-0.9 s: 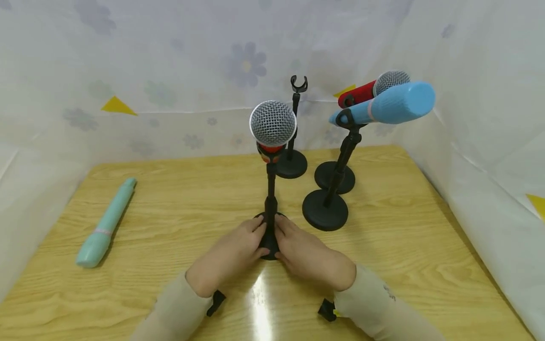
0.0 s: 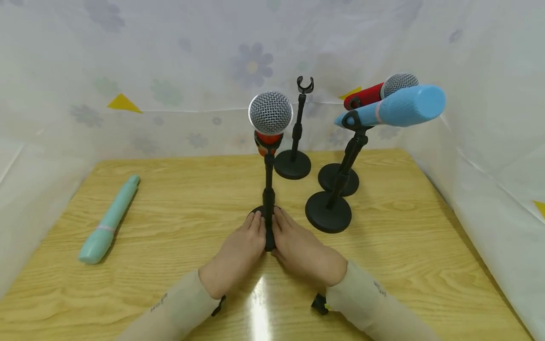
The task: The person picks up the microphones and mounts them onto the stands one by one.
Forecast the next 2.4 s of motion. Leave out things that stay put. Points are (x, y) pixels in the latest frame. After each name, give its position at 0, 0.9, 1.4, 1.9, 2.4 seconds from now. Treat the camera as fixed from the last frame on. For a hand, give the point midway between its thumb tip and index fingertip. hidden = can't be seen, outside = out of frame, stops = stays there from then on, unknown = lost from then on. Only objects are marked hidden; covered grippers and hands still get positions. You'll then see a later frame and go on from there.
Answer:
black stand with red microphone: (269, 181) (254, 161) (246, 153) (239, 144) hidden
left hand: (261, 227) (252, 207) (248, 200) (241, 188) unknown
right hand: (275, 233) (263, 209) (256, 200) (251, 190) unknown

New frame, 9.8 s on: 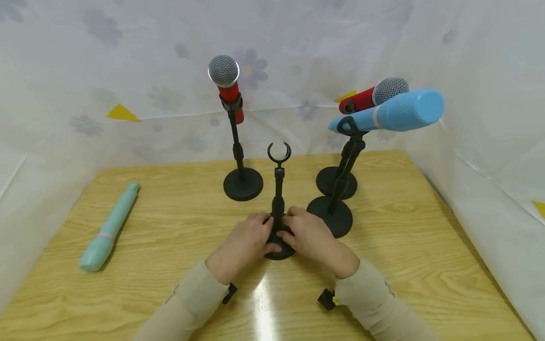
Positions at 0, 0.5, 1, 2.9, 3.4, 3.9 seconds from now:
left hand: (280, 237) (278, 238) (277, 238) (138, 213) unknown

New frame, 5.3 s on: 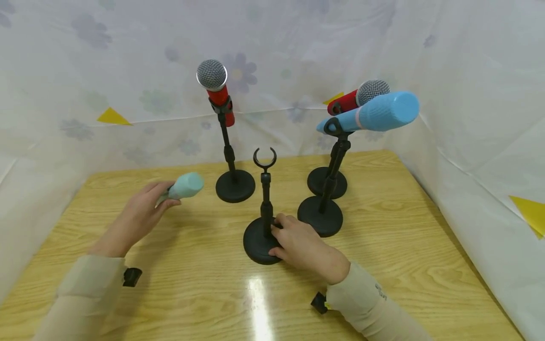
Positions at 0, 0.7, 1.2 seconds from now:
mint green toy microphone: (181, 189) (215, 160) (238, 134)
left hand: (181, 196) (223, 171) (248, 146)
right hand: (272, 241) (272, 241) (268, 225)

